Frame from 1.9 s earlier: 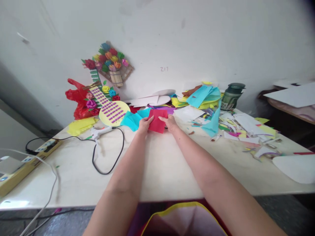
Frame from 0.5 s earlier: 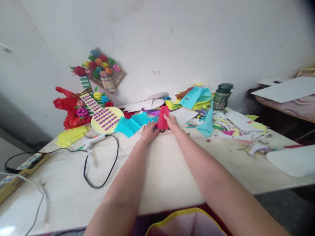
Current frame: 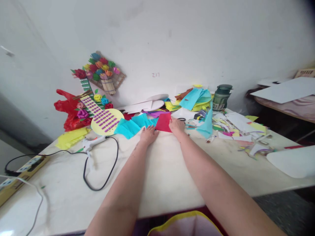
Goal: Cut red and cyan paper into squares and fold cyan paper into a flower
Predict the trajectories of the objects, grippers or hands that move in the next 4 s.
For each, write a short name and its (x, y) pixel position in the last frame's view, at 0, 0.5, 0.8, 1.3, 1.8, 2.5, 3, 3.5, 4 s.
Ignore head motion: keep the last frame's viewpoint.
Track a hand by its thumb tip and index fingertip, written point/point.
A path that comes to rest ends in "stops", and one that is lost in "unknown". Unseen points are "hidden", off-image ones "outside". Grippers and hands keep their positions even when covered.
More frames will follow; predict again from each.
red paper square: (164, 123) (164, 124) (164, 125) (164, 150) stops
cyan paper strip: (154, 122) (154, 122) (154, 122) (154, 122) (155, 124) (156, 124) (156, 124) (163, 121) (158, 122)
left hand: (159, 132)/(157, 129) (154, 130)/(153, 127) (149, 129)/(152, 129) (147, 127)/(148, 127) (147, 129)/(150, 129) (151, 125)/(148, 124) (150, 124)/(147, 124) (157, 125)/(154, 125) (151, 124)/(150, 121)

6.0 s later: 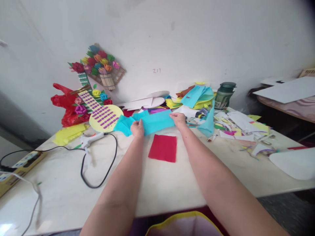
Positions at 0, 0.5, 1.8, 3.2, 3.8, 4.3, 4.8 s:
red paper square: (163, 148) (163, 148) (158, 138) (154, 132) (153, 128) stops
cyan paper strip: (157, 121) (161, 122) hidden (169, 127) (166, 125) (168, 125) (166, 127)
right hand: (170, 115)/(169, 115) (174, 116)/(173, 116) (159, 128)/(159, 127) (153, 120)/(153, 120) (164, 115)/(162, 121) (173, 114)/(170, 115) (161, 123)/(163, 125)

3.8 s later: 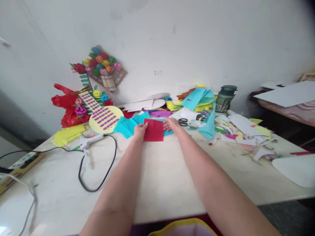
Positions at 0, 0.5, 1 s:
right hand: (164, 117)/(163, 123) (174, 116)/(171, 117) (161, 125)/(164, 127)

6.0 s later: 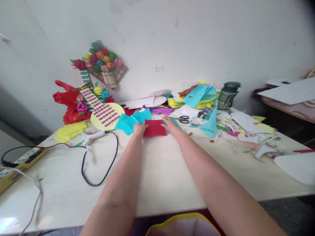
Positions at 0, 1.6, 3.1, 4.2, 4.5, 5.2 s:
right hand: (162, 124)/(162, 117) (162, 120)/(162, 121) (149, 128)/(152, 122) (154, 128)/(156, 122) stops

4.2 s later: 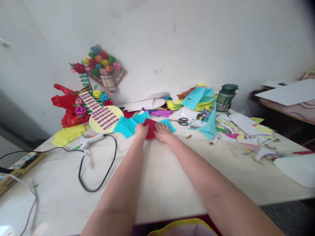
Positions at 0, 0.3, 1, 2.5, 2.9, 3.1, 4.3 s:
red paper square: (151, 128) (152, 130) (155, 128) (153, 127) (152, 126) (151, 126) (147, 123)
cyan paper strip: (166, 125) (167, 125) (168, 124) (165, 126) (163, 125) (163, 124) (157, 118)
black-handled scissors: (181, 121) (181, 121) (181, 121) (178, 121) (177, 122) (177, 123) (174, 117)
left hand: (148, 125)/(146, 126) (154, 124)/(149, 129) (155, 125)/(151, 126) (155, 123)/(151, 124) (154, 121)/(151, 122) (153, 121)/(150, 121) (147, 118)/(145, 119)
right hand: (154, 131)/(155, 124) (154, 131)/(156, 124) (155, 130)/(156, 124) (182, 121)/(181, 120) (179, 123)/(180, 121) (179, 124)/(180, 121) (179, 117)/(179, 121)

